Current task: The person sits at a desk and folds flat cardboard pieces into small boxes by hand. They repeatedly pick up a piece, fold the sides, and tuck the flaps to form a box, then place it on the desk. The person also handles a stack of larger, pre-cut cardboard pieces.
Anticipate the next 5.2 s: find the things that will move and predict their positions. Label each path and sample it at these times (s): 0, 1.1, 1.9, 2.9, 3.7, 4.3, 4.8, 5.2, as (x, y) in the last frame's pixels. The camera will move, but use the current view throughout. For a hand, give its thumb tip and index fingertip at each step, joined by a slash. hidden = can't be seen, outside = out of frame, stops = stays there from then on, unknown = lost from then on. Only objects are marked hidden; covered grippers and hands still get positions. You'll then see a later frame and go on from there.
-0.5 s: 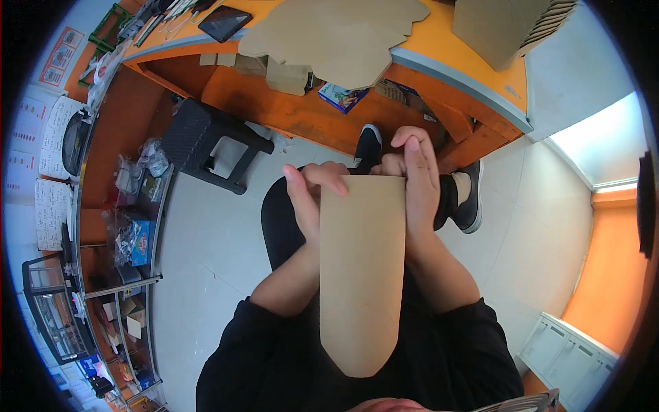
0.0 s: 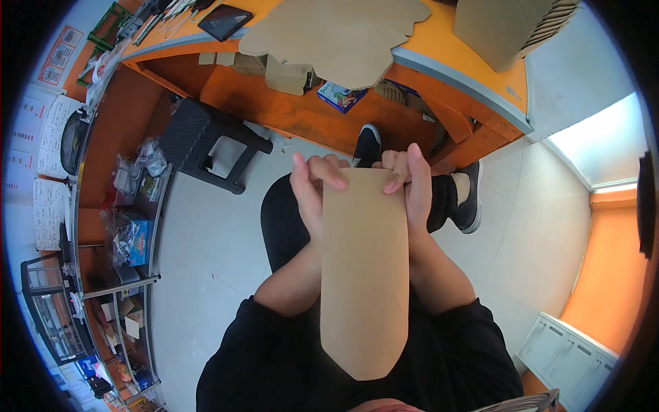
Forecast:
brown die-cut cardboard box blank: (364, 268) (307, 220) (295, 191) (319, 269) (379, 262) (405, 261) (399, 250) (411, 241)
left hand: (298, 159)/(338, 181) (258, 250)/(270, 250) (283, 223)/(251, 193) (260, 273)/(264, 242) (322, 166)/(353, 189) (357, 256)/(370, 216) (374, 217)/(382, 195) (385, 217)/(398, 191)
right hand: (414, 145)/(396, 192) (340, 247)/(321, 238) (310, 215)/(305, 176) (345, 238)/(375, 235) (400, 151)/(403, 190) (388, 159)/(371, 175) (403, 167)/(387, 175) (403, 175)/(389, 177)

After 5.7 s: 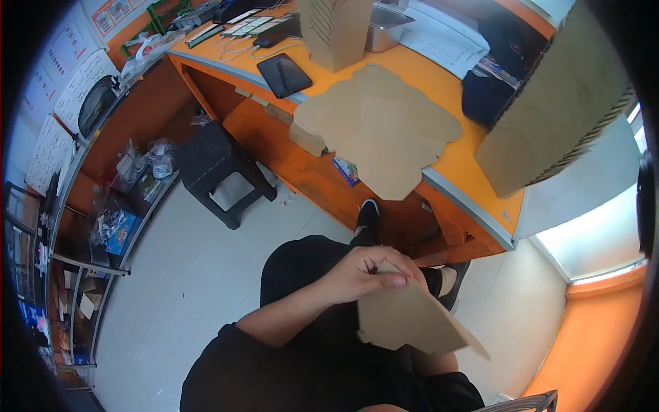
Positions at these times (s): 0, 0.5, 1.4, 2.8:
brown die-cut cardboard box blank: (410, 317) (409, 333) (404, 252) (392, 269)
left hand: (404, 285)/(410, 273) (405, 311)/(409, 296) (355, 252)/(371, 269) (373, 271)/(373, 273)
right hand: (396, 262)/(381, 258) (414, 281)/(392, 269) (444, 283)/(436, 264) (417, 304)/(416, 268)

